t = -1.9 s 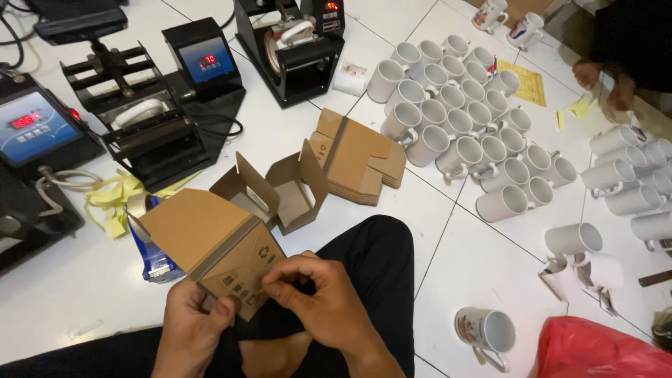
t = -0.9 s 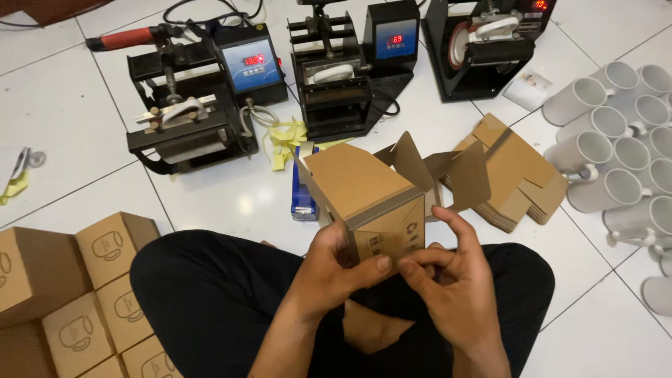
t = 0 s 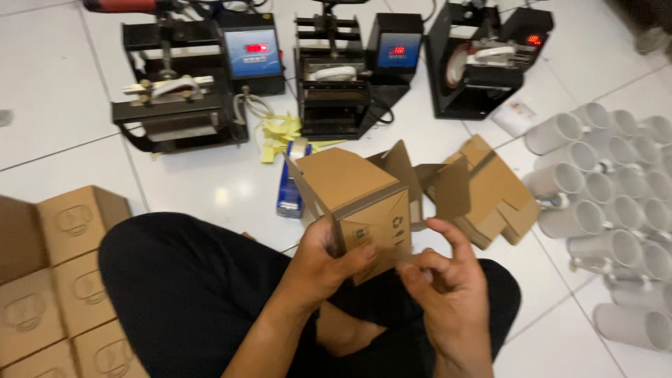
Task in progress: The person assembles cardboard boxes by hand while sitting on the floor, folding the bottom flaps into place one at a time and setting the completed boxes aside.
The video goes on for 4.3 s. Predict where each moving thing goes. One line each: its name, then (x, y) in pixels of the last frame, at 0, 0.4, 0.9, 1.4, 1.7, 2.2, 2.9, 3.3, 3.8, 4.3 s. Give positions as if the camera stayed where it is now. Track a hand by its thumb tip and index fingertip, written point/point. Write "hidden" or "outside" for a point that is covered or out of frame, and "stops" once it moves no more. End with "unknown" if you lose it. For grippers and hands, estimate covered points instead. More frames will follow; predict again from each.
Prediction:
brown cardboard mug box: (352, 208) (358, 202) (353, 199) (318, 197) (325, 202) (125, 104) (200, 184) (221, 195) stops
left hand: (376, 255)/(376, 221) (390, 265)/(386, 230) (385, 254)/(385, 228) (347, 225)/(345, 206) (346, 238)/(345, 213) (208, 205)/(183, 206) (256, 251)/(250, 241) (319, 294)/(294, 277) (318, 288)/(308, 276) (316, 289)/(309, 268)
right hand: (403, 273)/(430, 227) (390, 265)/(419, 224) (386, 260)/(412, 226) (376, 263)/(389, 243) (358, 244)/(382, 207) (347, 281)/(350, 263) (354, 275)/(354, 264) (359, 272)/(357, 259) (484, 254)/(483, 251) (460, 227)/(485, 213)

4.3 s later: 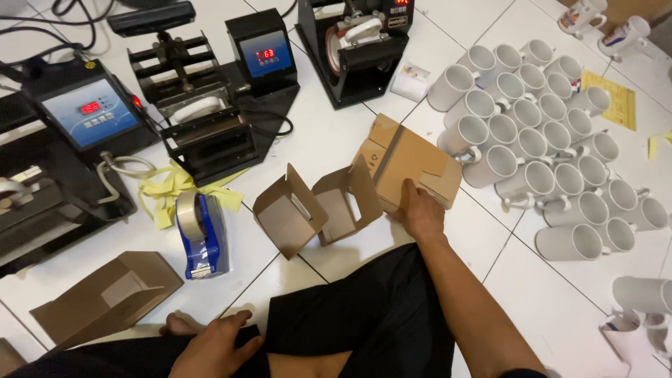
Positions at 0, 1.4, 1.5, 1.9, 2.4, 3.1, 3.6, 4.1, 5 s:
brown cardboard mug box: (410, 163) (333, 324) (338, 354) outside (289, 353) (272, 370) (292, 358) (294, 333) (289, 276)
left hand: (264, 346)/(253, 323) outside/(281, 333) outside/(287, 330) outside/(243, 376) outside/(196, 318) outside/(166, 324) outside/(214, 339) (263, 366)/(230, 285) (295, 347)/(271, 313)
right hand: (390, 219)/(408, 195) outside/(370, 320) outside/(342, 334) outside/(293, 336) outside/(330, 302) outside/(327, 295) (308, 338)/(316, 303) (326, 329)/(306, 305) (322, 276)/(331, 256)

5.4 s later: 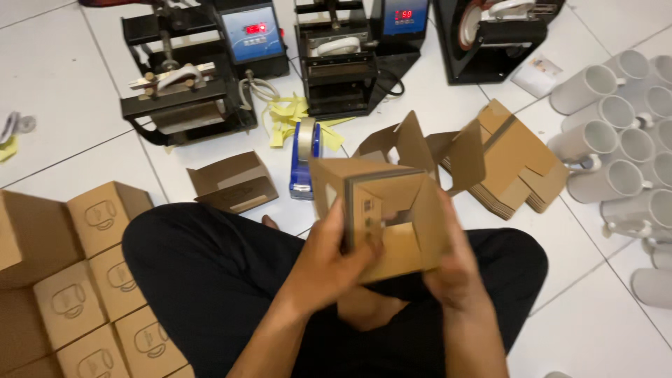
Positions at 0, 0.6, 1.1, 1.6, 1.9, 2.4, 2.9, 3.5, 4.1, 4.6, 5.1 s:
brown cardboard mug box: (383, 218) (383, 218) (390, 218) (393, 222) (394, 218) (391, 218) (394, 226) (392, 246) (239, 93) (183, 79) (184, 87)
blue tape dispenser: (304, 159) (304, 159) (304, 159) (304, 159) (304, 159) (304, 159) (304, 159) (304, 159) (304, 159) (281, 145) (283, 147)
left hand: (378, 248)/(379, 200) (380, 278)/(382, 260) (364, 282)/(385, 225) (374, 283)/(391, 230) (378, 279)/(393, 221) (382, 252)/(386, 239) (391, 253)/(389, 247) (396, 265)/(399, 255) (246, 135)/(255, 112) (183, 101)/(185, 78) (180, 107)/(179, 77)
right hand: (431, 257)/(420, 186) (410, 265)/(418, 177) (400, 251)/(427, 185) (393, 266)/(427, 197) (400, 257)/(431, 193) (399, 263)/(423, 192) (400, 247)/(423, 192) (425, 230)/(419, 195) (362, 202)/(359, 192) (293, 200)/(303, 186) (328, 183)/(324, 193)

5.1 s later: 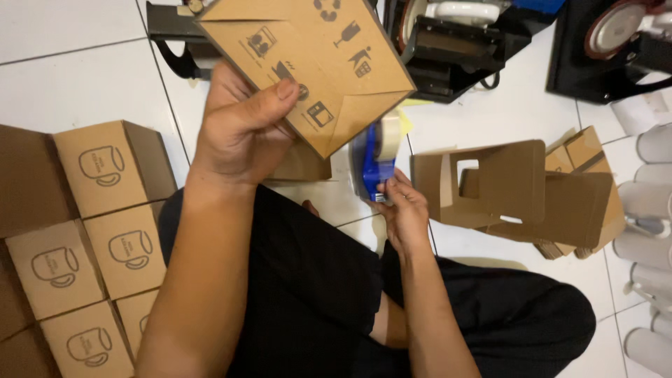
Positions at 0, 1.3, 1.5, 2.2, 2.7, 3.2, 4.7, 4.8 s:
brown cardboard mug box: (304, 63) (290, 59) (294, 66) (357, 119) (476, 264) (533, 337) (482, 283) (477, 303)
blue tape dispenser: (380, 155) (403, 183) (405, 182) (455, 188) stops
left hand: (293, 97)/(298, 40) (269, 106)/(266, 14) (273, 111)/(273, 28) (377, 207)/(370, 142) (491, 331)/(485, 293) outside (521, 371)/(510, 375) (502, 349)/(485, 334)
right hand: (391, 187)/(383, 196) (385, 235)/(386, 239) (380, 237)/(384, 244) (423, 286)/(420, 276) outside outside/(600, 349) (506, 377)/(514, 297) (485, 354)/(495, 299)

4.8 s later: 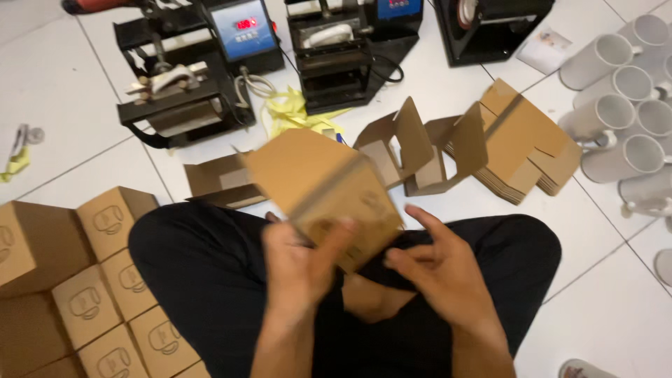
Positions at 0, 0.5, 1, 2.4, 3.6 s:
brown cardboard mug box: (323, 196) (319, 198) (339, 204) (311, 169) (249, 173)
left hand: (353, 224)/(346, 221) (339, 230)/(338, 209) (335, 244)/(334, 198) (300, 228)/(308, 213) (260, 239)/(246, 209)
right hand: (394, 261)/(401, 219) (354, 228)/(381, 168) (361, 249)/(388, 179) (381, 246)/(382, 235) (310, 213)/(307, 184)

